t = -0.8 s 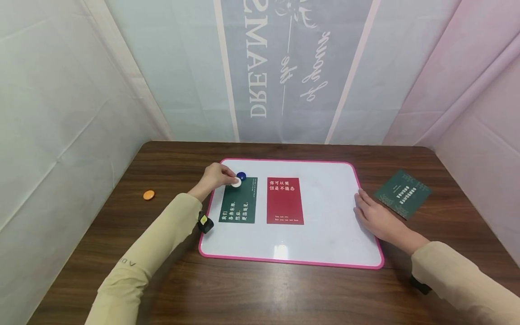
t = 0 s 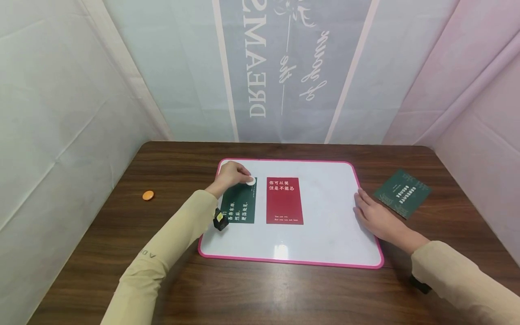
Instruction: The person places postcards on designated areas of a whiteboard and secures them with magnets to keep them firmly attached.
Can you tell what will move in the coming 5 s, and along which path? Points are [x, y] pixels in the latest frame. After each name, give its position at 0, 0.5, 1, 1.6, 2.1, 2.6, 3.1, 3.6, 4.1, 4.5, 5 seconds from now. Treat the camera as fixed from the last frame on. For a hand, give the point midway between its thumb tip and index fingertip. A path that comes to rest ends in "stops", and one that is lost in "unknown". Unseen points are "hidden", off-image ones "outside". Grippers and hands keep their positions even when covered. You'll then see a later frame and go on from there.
white round magnet: [251, 181] [256, 180] [264, 177] [274, 176] [279, 175] stops
left hand: [254, 178] [261, 176] [268, 173] [279, 172] [284, 172] [286, 173] [287, 173] [285, 171] [279, 176] [272, 178] [257, 175]

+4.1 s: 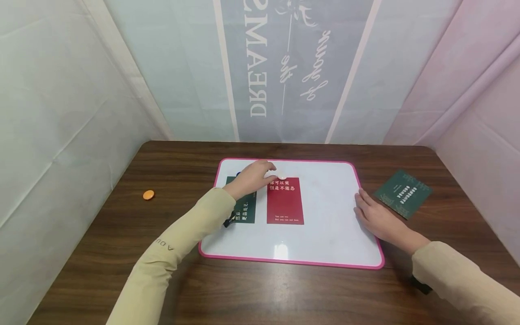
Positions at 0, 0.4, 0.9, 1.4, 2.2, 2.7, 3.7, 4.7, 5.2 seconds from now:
left hand: [279, 176] [273, 178] [257, 175] [241, 175] [227, 191] unknown

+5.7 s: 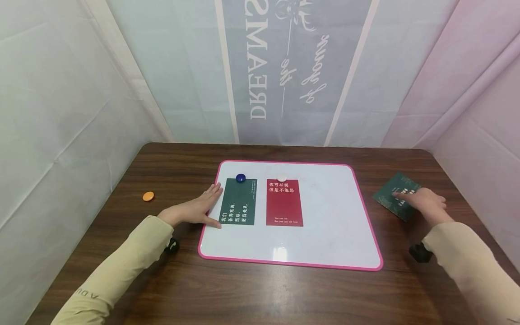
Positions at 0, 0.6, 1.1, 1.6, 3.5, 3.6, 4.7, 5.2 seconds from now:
green postcard with ornate corners: [400, 197] [401, 197] [402, 195] [399, 194] [400, 191] [398, 191] [374, 192] [362, 196]
right hand: [420, 196] [424, 197] [422, 197] [422, 198] [425, 192] [424, 192] [395, 194] [382, 198]

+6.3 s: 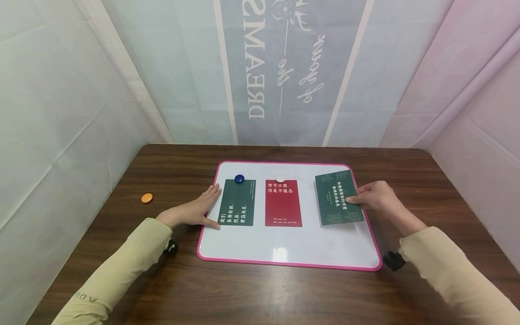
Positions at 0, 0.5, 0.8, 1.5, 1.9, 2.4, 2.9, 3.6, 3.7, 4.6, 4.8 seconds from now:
right hand: [357, 200] [353, 202] [351, 203] [351, 208] [350, 210] [351, 204] [355, 204] [359, 214] [359, 215] unknown

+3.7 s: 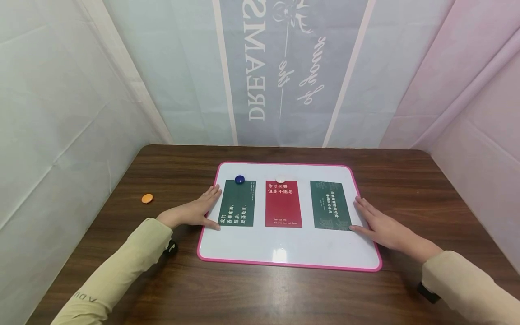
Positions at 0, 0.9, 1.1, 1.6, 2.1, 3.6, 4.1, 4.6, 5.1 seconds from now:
orange round magnet: [147, 198] [147, 198] [147, 198] hidden hidden [147, 198] [147, 198] [149, 199] [158, 198]
left hand: [224, 210] [216, 199] [210, 197] [186, 184] [168, 179] [146, 194] [147, 197] [150, 198] [157, 198]

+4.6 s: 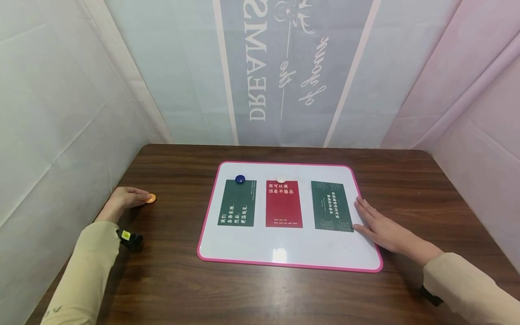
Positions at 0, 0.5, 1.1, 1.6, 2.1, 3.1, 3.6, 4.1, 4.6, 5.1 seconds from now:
orange round magnet: [150, 199] [159, 198] [172, 196] [186, 192] [200, 190] [230, 185] [241, 184] [252, 181] [263, 180] [274, 180]
left hand: [151, 197] [158, 197] [173, 195] [186, 190] [200, 188] [232, 183] [243, 180] [253, 177] [265, 177] [275, 176]

